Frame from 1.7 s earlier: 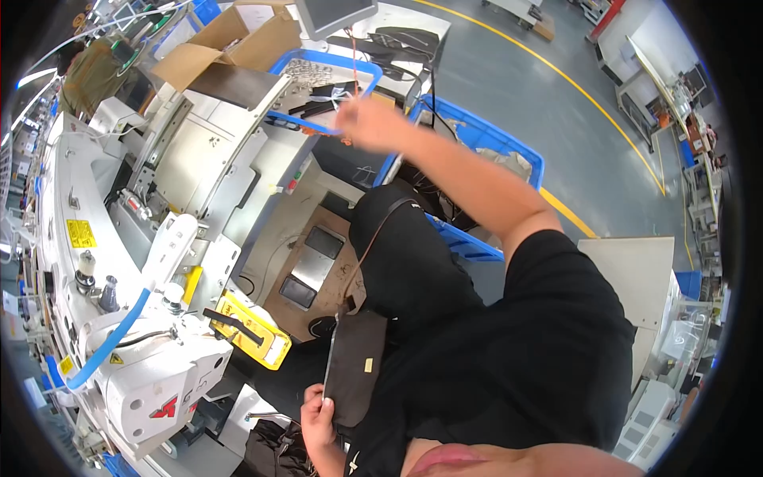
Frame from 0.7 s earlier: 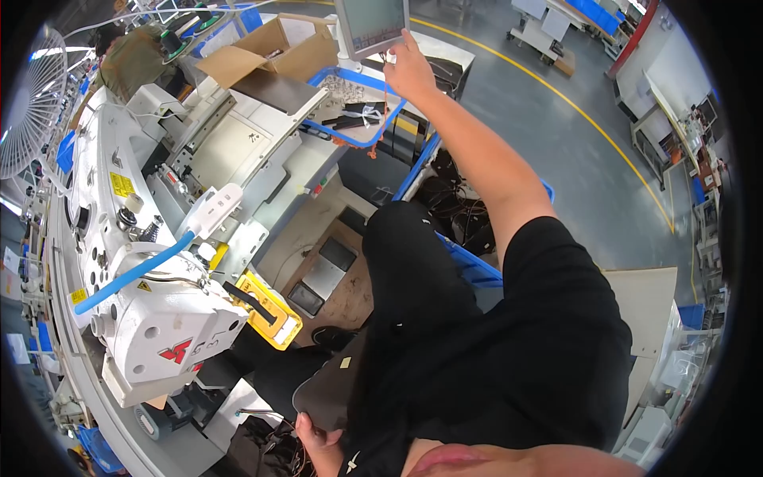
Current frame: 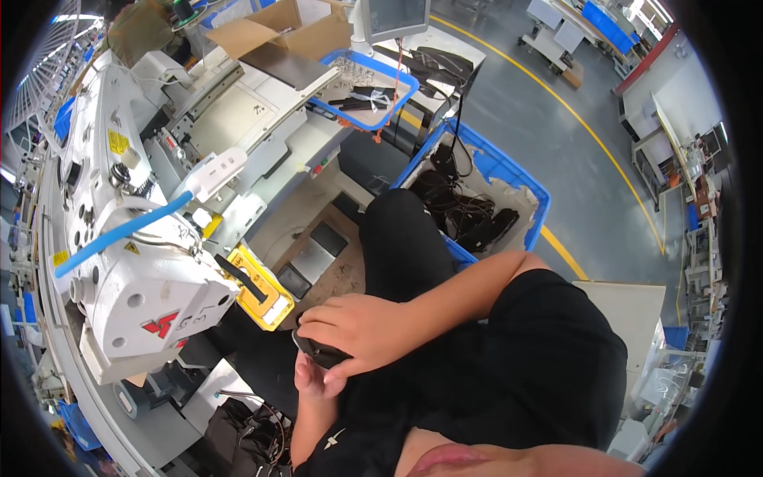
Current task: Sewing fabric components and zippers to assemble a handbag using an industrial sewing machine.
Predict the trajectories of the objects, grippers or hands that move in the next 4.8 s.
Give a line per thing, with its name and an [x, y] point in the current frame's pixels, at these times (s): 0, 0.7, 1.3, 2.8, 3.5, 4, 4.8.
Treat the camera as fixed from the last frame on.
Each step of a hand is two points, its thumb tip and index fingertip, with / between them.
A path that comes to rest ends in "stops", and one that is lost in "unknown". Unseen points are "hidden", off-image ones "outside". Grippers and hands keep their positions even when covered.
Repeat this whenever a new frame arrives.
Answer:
dark brown zippered fabric pouch: [322, 349] [317, 337] [322, 331] [372, 337] [379, 325] [346, 363] [343, 360]
left hand: [294, 367]/[314, 319] [312, 352]/[313, 317] [312, 360]/[310, 315] [379, 359]/[367, 315] [384, 343]/[380, 317] [333, 344]/[329, 344] [319, 344]/[310, 346]
right hand: [335, 371]/[305, 333] [348, 333]/[315, 304] [344, 326]/[341, 305] [332, 347]/[334, 323] [331, 331]/[334, 309] [355, 360]/[348, 336] [346, 362]/[338, 339]

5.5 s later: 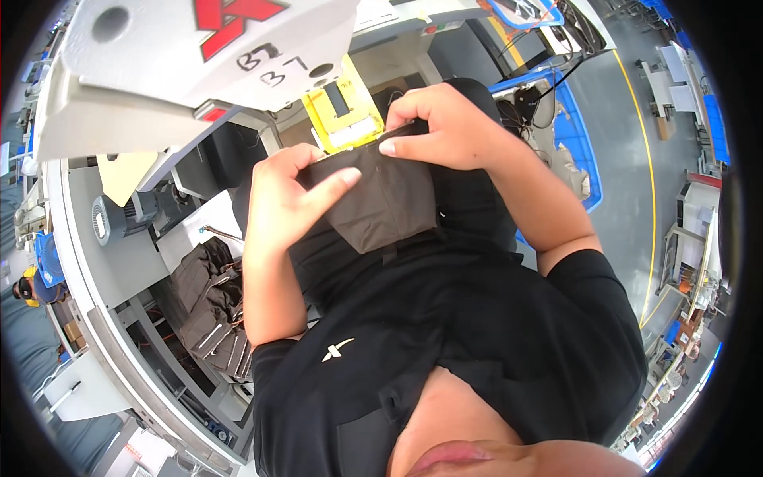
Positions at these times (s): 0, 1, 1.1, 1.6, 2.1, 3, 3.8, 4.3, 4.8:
dark brown zippered fabric pouch: [376, 194] [349, 139] [348, 138] [344, 146] [353, 150] hidden [344, 131] [354, 135] [362, 139]
left hand: [347, 176]/[327, 172] [283, 115]/[277, 102] [282, 116]/[274, 102] [272, 132]/[260, 110] [272, 129]/[271, 124] [276, 127]/[285, 114] [286, 125]/[295, 132] [339, 163]/[274, 132] [353, 182]/[286, 127]
right hand: [391, 154]/[394, 135] [359, 78]/[368, 83] [357, 76]/[364, 81] [357, 79]/[365, 85] [351, 91]/[367, 96] [352, 91]/[360, 95] [355, 94]/[363, 96] [394, 146]/[420, 144] [396, 167]/[417, 166]

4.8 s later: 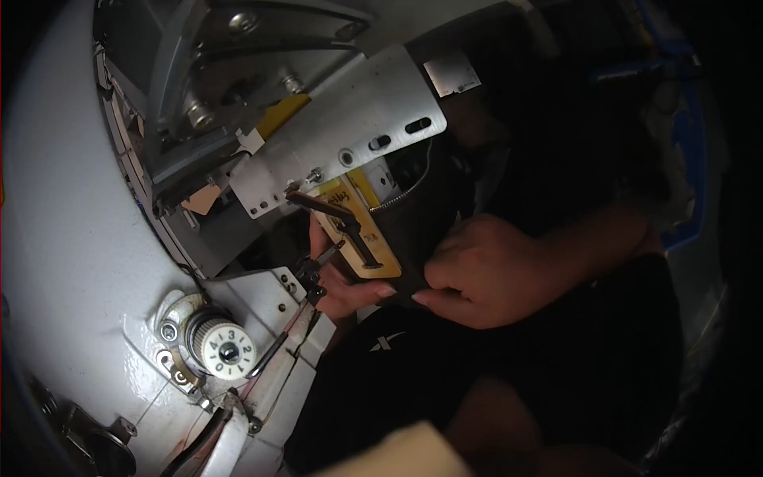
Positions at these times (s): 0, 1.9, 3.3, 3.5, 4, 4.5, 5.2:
dark brown zippered fabric pouch: [405, 233] [430, 186] [452, 374] [476, 325] hidden hidden hidden
left hand: [388, 290]/[325, 192] [337, 199]/[375, 155] [341, 271]/[341, 266] [331, 253]/[329, 255] [319, 247]/[318, 253] [315, 234]/[308, 241] [330, 251]/[308, 255]
right hand: [426, 301]/[458, 290] [446, 156]/[429, 124] [408, 280]/[380, 273] [427, 268]/[394, 263] [426, 267]/[383, 271] [403, 275]/[385, 262] [423, 262]/[405, 249]

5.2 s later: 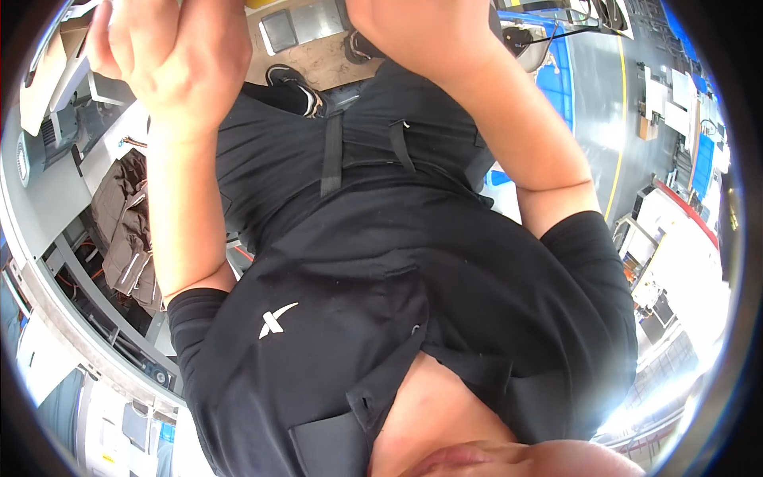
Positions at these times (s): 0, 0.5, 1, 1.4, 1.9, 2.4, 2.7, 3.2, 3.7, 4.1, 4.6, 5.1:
dark brown zippered fabric pouch: hidden [315, 30] [295, 6] outside stops
left hand: outside [154, 37]/[185, 12] [231, 10]/outside [222, 6]/[228, 18] [293, 42]/[260, 13] outside outside [143, 21]/[142, 11] outside outside outside outside
right hand: outside outside [330, 20]/outside [355, 16]/[383, 17] outside outside outside outside outside outside unknown

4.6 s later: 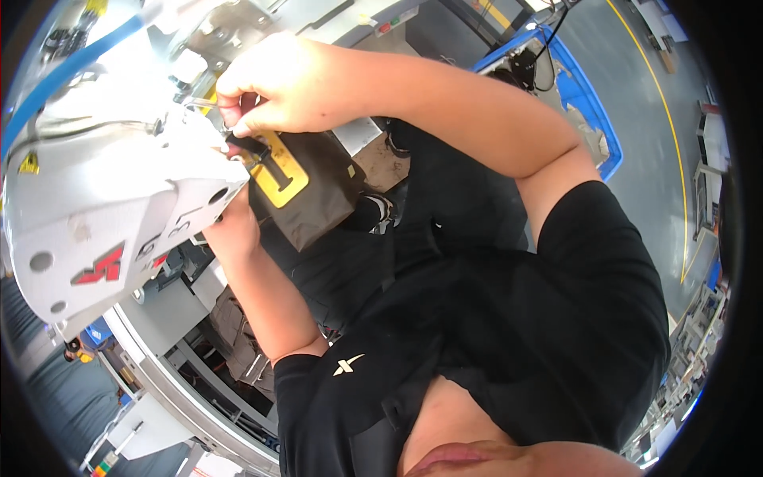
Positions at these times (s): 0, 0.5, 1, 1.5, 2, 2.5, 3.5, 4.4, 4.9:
dark brown zippered fabric pouch: [306, 185] [306, 185] [306, 185] [309, 197] [304, 198] [298, 202] [296, 211] [285, 183] [289, 185]
dark strap tab with metal ring: [247, 144] [259, 143] [266, 181] [265, 179] [262, 180] [262, 180] hidden hidden hidden
left hand: [238, 163]/[215, 147] [253, 168]/[221, 151] [254, 161]/[251, 147] [264, 153]/[258, 135] [262, 151]/[259, 135] [266, 155]/[259, 139] [269, 167]/[264, 151] [237, 163]/[240, 153] [240, 158]/[244, 157]
right hand: [244, 125]/[245, 108] [235, 133]/[230, 121] [305, 171]/[292, 170] [315, 181]/[291, 171] [312, 196]/[295, 177] [304, 201]/[297, 191] [313, 211]/[297, 189] [314, 212]/[308, 197] [316, 206]/[296, 174]

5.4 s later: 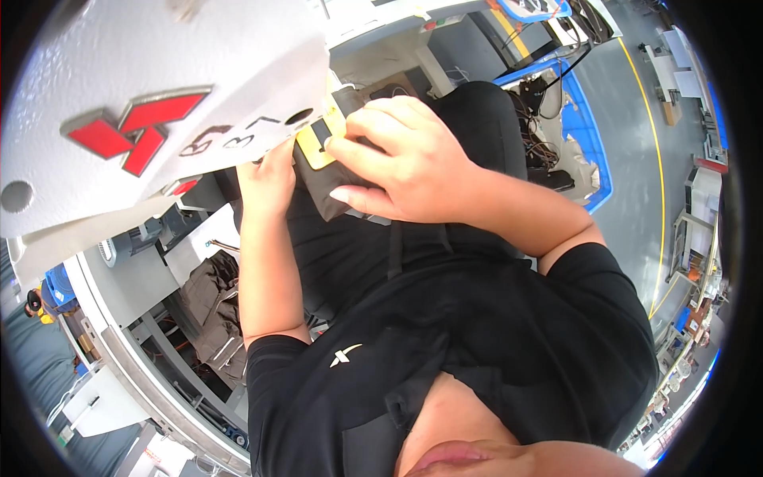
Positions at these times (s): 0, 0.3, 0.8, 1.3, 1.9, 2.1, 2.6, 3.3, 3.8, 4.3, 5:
dark brown zippered fabric pouch: [331, 171] [329, 171] [331, 174] [331, 158] [328, 149] [339, 142] [348, 163] [369, 176] [391, 218] [385, 231] [391, 250]
dark strap tab with metal ring: [321, 131] [321, 130] [319, 120] [318, 109] [322, 117] [324, 121] [327, 128] [327, 128] [367, 195] [364, 206] [374, 228]
thread snips on orange cord: hidden hidden hidden hidden hidden hidden hidden [442, 8] outside [416, 115] [382, 145]
left hand: [289, 133]/[294, 118] [287, 134]/[286, 116] [280, 136]/[281, 116] [274, 124]/[274, 111] [279, 114]/[280, 105] [282, 116]/[286, 104] [356, 208]/[335, 192] [388, 243]/[367, 212] [405, 281]/[385, 254] [420, 282]/[400, 260] [432, 302]/[414, 283]
right hand: [350, 190]/[342, 150] [352, 190]/[339, 149] [342, 192]/[336, 155] [349, 183]/[340, 140] [354, 165]/[342, 122] [365, 154]/[370, 118] [377, 168]/[403, 178] [428, 10]/[435, 8] outside [445, 98]/[423, 92] [399, 161]/[359, 157]

